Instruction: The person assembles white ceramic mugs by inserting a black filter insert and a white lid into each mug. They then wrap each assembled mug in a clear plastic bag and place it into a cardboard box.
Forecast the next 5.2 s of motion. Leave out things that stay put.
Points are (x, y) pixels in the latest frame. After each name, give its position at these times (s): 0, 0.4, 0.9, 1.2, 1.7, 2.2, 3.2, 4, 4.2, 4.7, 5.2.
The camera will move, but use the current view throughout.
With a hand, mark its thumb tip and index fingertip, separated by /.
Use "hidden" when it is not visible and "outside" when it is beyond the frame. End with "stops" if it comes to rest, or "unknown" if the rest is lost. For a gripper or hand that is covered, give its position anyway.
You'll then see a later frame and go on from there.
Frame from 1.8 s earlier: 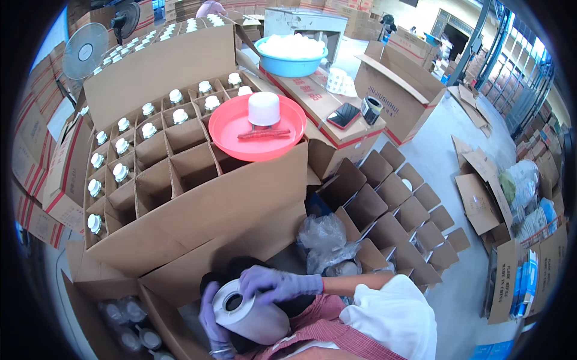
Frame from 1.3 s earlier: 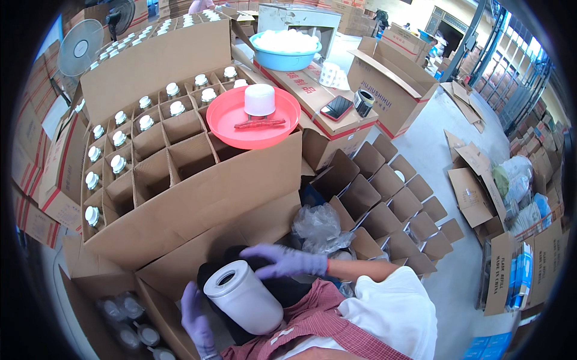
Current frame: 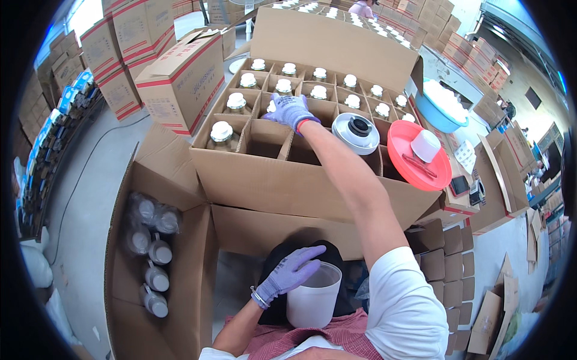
white thermos jug shell: (313, 297) (314, 298) (314, 298) (295, 310) (292, 315) (302, 296) (331, 320) (331, 320) (331, 320) (323, 323) (326, 320)
white base with black center: (356, 131) (356, 131) (356, 131) (356, 131) (356, 131) (356, 131) (306, 195) (334, 242) (338, 283) (318, 305) (354, 321)
silver glass flask liner: (273, 109) (279, 88) (310, 235) (261, 282) (314, 302) (333, 291) (327, 306) (327, 306) hidden hidden hidden
left hand: (316, 263)/(320, 247) (240, 158)/(242, 139) (268, 214)/(269, 189) (259, 289)/(247, 266) (279, 316)/(277, 288) (276, 291)/(269, 266) (273, 225)/(299, 203) (349, 276)/(342, 241) (327, 314)/(352, 300) (309, 321)/(328, 304) (305, 296)/(300, 288)
right hand: (265, 118)/(274, 100) (280, 74)/(289, 57) (335, 273)/(342, 244) (326, 336)/(326, 315) (318, 327)/(313, 285) (322, 310)/(334, 272) (325, 221)/(322, 200) (320, 257)/(327, 229) (339, 272)/(323, 258) (315, 283)/(309, 272) (357, 320)/(355, 298)

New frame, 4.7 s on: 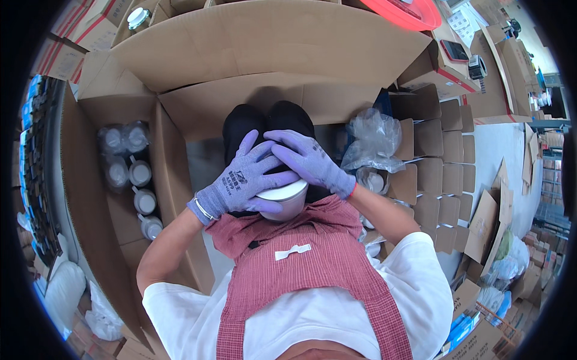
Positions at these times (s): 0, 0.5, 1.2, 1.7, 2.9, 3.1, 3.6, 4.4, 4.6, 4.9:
white thermos jug shell: (283, 205) (298, 200) (310, 169) (307, 158) (304, 122) (246, 88) (232, 82) (234, 130) (242, 119) (216, 113)
white base with black center: (281, 180) (333, 200) (350, 166) (351, 146) (343, 111) (224, 33) (192, 44) (230, 70) (213, 72) (181, 82)
white cup lid: outside outside outside outside outside outside (304, 145) (243, 182) (284, 181) (271, 163)
left hand: (277, 203)/(297, 177) (278, 172)/(274, 163) (275, 156)/(284, 147) (265, 130)/(276, 123) (250, 113)/(263, 105) (226, 124)/(227, 102) (216, 138)/(234, 111) (192, 135)/(203, 113) (228, 148)/(234, 132) (244, 149)/(240, 133)
right hand: (277, 151)/(270, 139) (340, 199)/(334, 169) (339, 137)/(335, 117) (339, 135)/(334, 94) (336, 96)/(333, 68) outside (317, 169)/(331, 108) (302, 105)/(289, 96) (301, 119)/(292, 97) (272, 194)/(282, 147)

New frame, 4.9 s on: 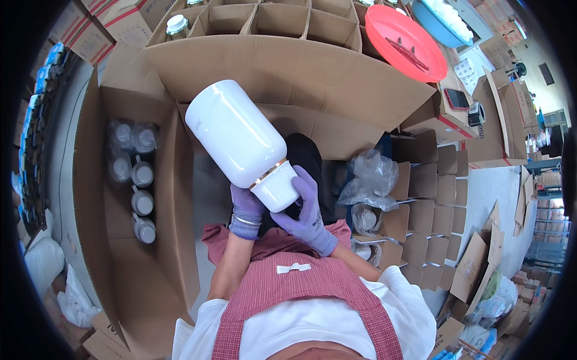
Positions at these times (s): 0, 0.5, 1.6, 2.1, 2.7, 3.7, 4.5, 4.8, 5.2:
white thermos jug shell: (236, 133) (231, 110) (232, 183) (243, 190) (292, 210) (284, 204) stops
white base with black center: (208, 97) (202, 64) (262, 172) (278, 182) (309, 190) (292, 173) stops
white cup lid: (279, 188) (273, 176) hidden hidden hidden hidden hidden hidden hidden
red two-pronged wrench: (408, 54) (408, 54) (292, 161) (301, 192) (399, 60) (410, 53) stops
clear plastic bag: (119, 168) (119, 168) (119, 168) (119, 168) (119, 168) (154, 129) (321, 95) (327, 106) (276, 145)
left hand: (253, 171)/(251, 156) (229, 156)/(237, 141) (232, 148)/(239, 154) (236, 154)/(242, 160) (263, 221)/(265, 206) (192, 131)/(200, 129) (284, 108)/(278, 111) (301, 99)/(301, 111) (237, 194)/(235, 199)
right hand: (276, 216)/(291, 175) (299, 172)/(288, 161) (296, 172)/(279, 166) (297, 187)/(292, 179) (383, 72)/(382, 61) (249, 138)/(245, 107) (361, 92)/(344, 94) (297, 136)/(317, 105) (316, 206)/(319, 197)

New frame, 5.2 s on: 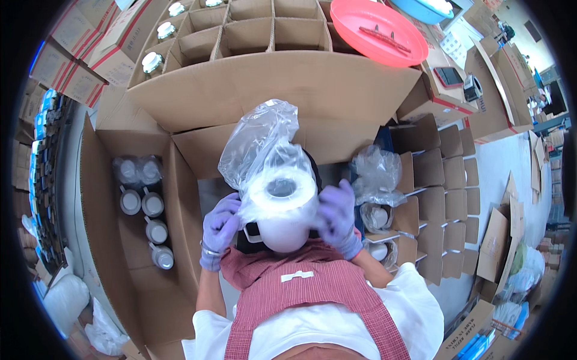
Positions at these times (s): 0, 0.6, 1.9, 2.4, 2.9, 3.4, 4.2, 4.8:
white thermos jug shell: (282, 220) (283, 176) (460, 150) hidden hidden hidden hidden hidden
white base with black center: (281, 188) (278, 144) hidden hidden hidden hidden hidden hidden
clear plastic bag: (266, 162) (281, 167) (463, 141) hidden hidden hidden hidden hidden
white thermos jug shell: (160, 256) (160, 256) (160, 256) (160, 256) (164, 255) (165, 263) (263, 141) (280, 227)
white cup lid: (165, 261) (165, 261) (165, 261) (165, 261) (173, 258) (186, 279) (350, 156) (373, 7)
left hand: (238, 215)/(237, 219) (261, 197)/(267, 180) (301, 177)/(304, 156) (257, 179)/(260, 163) (161, 244)/(151, 248) (167, 255)/(158, 257) (267, 187)/(271, 168) (240, 202)/(242, 187)
right hand: (317, 214)/(318, 205) (321, 260)/(347, 216) (463, 142)/(473, 146) (442, 157)/(443, 151) (396, 168)/(394, 151) (324, 182)/(312, 164) (328, 178)/(367, 144) (276, 207)/(270, 185)

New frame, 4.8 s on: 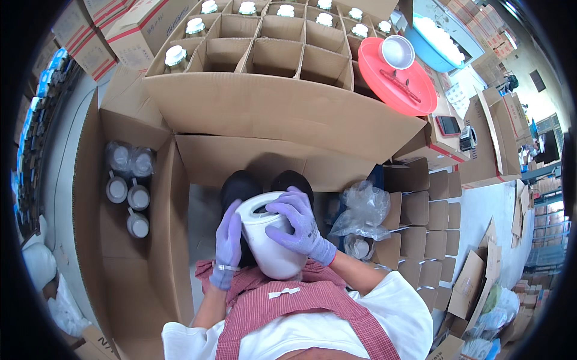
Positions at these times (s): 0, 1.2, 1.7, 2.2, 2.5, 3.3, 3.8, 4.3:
white thermos jug shell: (275, 247) (265, 240) (265, 240) (265, 240) (264, 235) (254, 242) (260, 249) (239, 240)
white base with black center: (264, 208) (245, 162) (223, 159) (277, 141) (301, 43) (307, 45) stops
silver glass flask liner: (176, 58) (176, 58) (176, 58) (176, 58) (176, 58) (208, 126) (228, 216) (260, 224)
left hand: (236, 216)/(239, 202) (218, 175)/(249, 160) (193, 160)/(227, 147) (249, 171)/(269, 165) (260, 183)/(266, 166) (148, 127)/(188, 100) (229, 227)/(229, 199) (240, 246)/(234, 212)
right hand: (272, 228)/(271, 206) (261, 184)/(250, 150) (252, 180)/(230, 156) (277, 109)/(272, 118) (272, 35)/(288, 24) (237, 159)/(227, 117) (305, 271)/(307, 246) (257, 256)/(252, 203)

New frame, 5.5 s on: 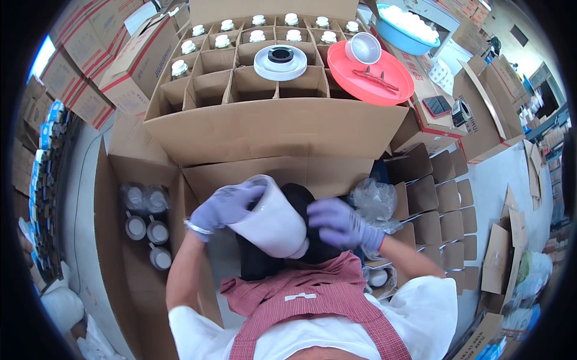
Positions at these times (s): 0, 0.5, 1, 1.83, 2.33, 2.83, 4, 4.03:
white thermos jug shell: (270, 220) (286, 254) (286, 254) (295, 259) (300, 278) (313, 221) (227, 182) (226, 181)
white cup lid: (363, 49) (363, 49) (363, 49) (363, 49) (363, 49) (363, 49) (336, 74) (330, 107)
white base with black center: (280, 61) (251, 68) (297, 187) (298, 233) (321, 259) (338, 213) (194, 142) (194, 144)
left hand: (261, 212)/(265, 200) (262, 182)/(267, 161) (297, 226)/(305, 190) (274, 234)/(278, 213) (282, 247)/(288, 245) (282, 220)/(287, 212) (221, 221)/(234, 202) (221, 221)/(234, 202)
right hand: (316, 233)/(309, 213) (266, 77)/(246, 57) (300, 179)/(290, 179) (298, 237)/(287, 213) (318, 248)/(307, 228) (330, 193)/(316, 185) (333, 96)/(343, 73) (333, 131)/(339, 101)

